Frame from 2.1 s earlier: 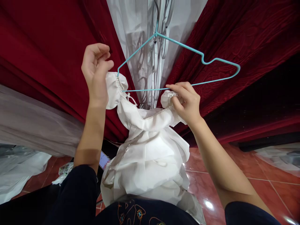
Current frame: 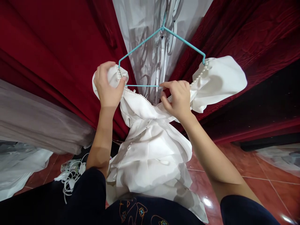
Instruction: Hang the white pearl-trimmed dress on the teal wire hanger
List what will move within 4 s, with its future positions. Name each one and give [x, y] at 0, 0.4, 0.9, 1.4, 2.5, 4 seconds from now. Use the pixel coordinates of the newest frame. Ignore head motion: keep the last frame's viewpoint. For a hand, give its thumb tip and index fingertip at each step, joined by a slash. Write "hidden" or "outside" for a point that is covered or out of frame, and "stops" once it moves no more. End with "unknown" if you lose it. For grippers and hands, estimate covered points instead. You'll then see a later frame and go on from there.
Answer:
white pearl-trimmed dress: [150, 142] [151, 141] [151, 144] [151, 142] [151, 149] [154, 142]
left hand: [122, 72]/[114, 65] [99, 75]/[95, 78] [131, 92]/[138, 88] [132, 92]/[138, 90] [127, 102]/[127, 99] [147, 90]/[159, 89]
right hand: [164, 94]/[159, 89] [168, 92]/[163, 91] [168, 94]/[161, 90] [220, 66]/[214, 55] [183, 88]/[178, 87] [250, 69]/[266, 58]

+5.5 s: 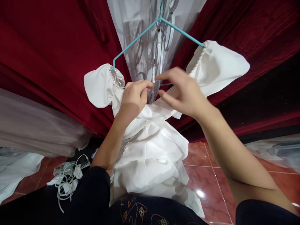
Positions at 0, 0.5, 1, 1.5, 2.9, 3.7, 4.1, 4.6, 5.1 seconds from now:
white pearl-trimmed dress: [150, 141] [151, 139] [149, 138] [150, 142] [149, 143] [148, 150] [146, 144] [150, 147] [153, 142]
left hand: [143, 90]/[155, 90] [118, 75]/[113, 62] [84, 76]/[89, 75] [133, 86]/[142, 81] [135, 90]/[142, 87] [124, 108]/[130, 103] [89, 65]/[90, 55] [134, 64]/[140, 62] [147, 88]/[160, 85]
right hand: [162, 90]/[159, 83] [161, 93]/[154, 86] stops

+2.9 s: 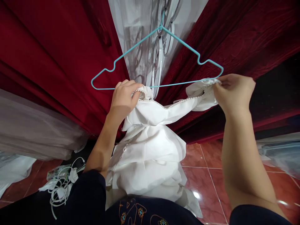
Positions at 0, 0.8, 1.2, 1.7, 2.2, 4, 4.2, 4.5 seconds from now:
white pearl-trimmed dress: [149, 144] [149, 151] [147, 144] [150, 147] [153, 142] hidden hidden [152, 149]
teal wire hanger: [158, 59] [165, 60] [164, 60] [163, 61] [160, 59] [159, 58] [157, 61] [157, 61]
left hand: [136, 91]/[143, 89] [125, 109]/[130, 104] [91, 65]/[92, 56] [138, 67]/[143, 64] [147, 90]/[160, 88] unknown

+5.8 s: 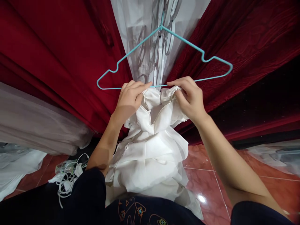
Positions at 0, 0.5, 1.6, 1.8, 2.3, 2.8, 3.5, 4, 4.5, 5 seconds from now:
white pearl-trimmed dress: [150, 149] [147, 148] [150, 142] [149, 140] [148, 140] [148, 140] [150, 140] [149, 139] [149, 140] [148, 141]
left hand: [139, 93]/[152, 86] [101, 88]/[100, 86] [145, 90]/[157, 89] [144, 89]/[156, 88] [142, 90]/[155, 89] [143, 90]/[155, 89] [142, 89]/[157, 84] [97, 76]/[106, 68] [103, 99]/[105, 98] [110, 103]/[115, 101]
right hand: [178, 90]/[168, 86] [180, 89]/[171, 87] [219, 91]/[222, 79] [240, 70]/[256, 62] [236, 61]/[234, 56] [220, 59]/[224, 55] [165, 92]/[160, 88] [159, 88]/[158, 88] [162, 87]/[161, 87] [158, 87]/[158, 88]

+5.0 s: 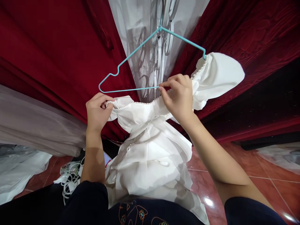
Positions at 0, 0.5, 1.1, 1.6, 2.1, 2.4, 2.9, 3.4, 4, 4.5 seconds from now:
left hand: [111, 105]/[116, 103] [139, 92]/[149, 89] [136, 92]/[146, 88] [122, 96]/[125, 94] [99, 60]/[94, 69] [120, 55]/[117, 56] [146, 91]/[157, 92] [144, 92]/[155, 93] [141, 92]/[151, 93] [122, 79]/[116, 70]
right hand: [158, 88]/[159, 89] [179, 79]/[182, 67] [203, 90]/[200, 87] [178, 86]/[174, 86] [179, 88]/[173, 88] [181, 88]/[174, 88] [197, 94]/[195, 82] [244, 70]/[255, 59] [197, 66]/[196, 51] [169, 93]/[163, 88]

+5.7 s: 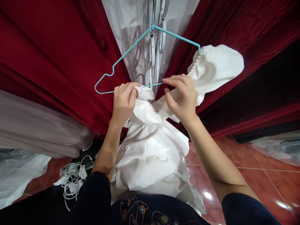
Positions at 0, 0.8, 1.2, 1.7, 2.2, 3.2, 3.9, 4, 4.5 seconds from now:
teal wire hanger: [153, 58] [150, 59] [148, 59] [157, 58] [159, 59] [157, 58] [152, 58] stops
left hand: [134, 89]/[139, 88] [128, 90]/[135, 91] [126, 90]/[133, 91] [133, 90]/[140, 88] [93, 92]/[96, 92] [144, 90]/[155, 88] [139, 93]/[153, 89] [138, 93]/[152, 89] [138, 93]/[153, 92]
right hand: [167, 89]/[164, 81] [213, 58]/[208, 54] unknown

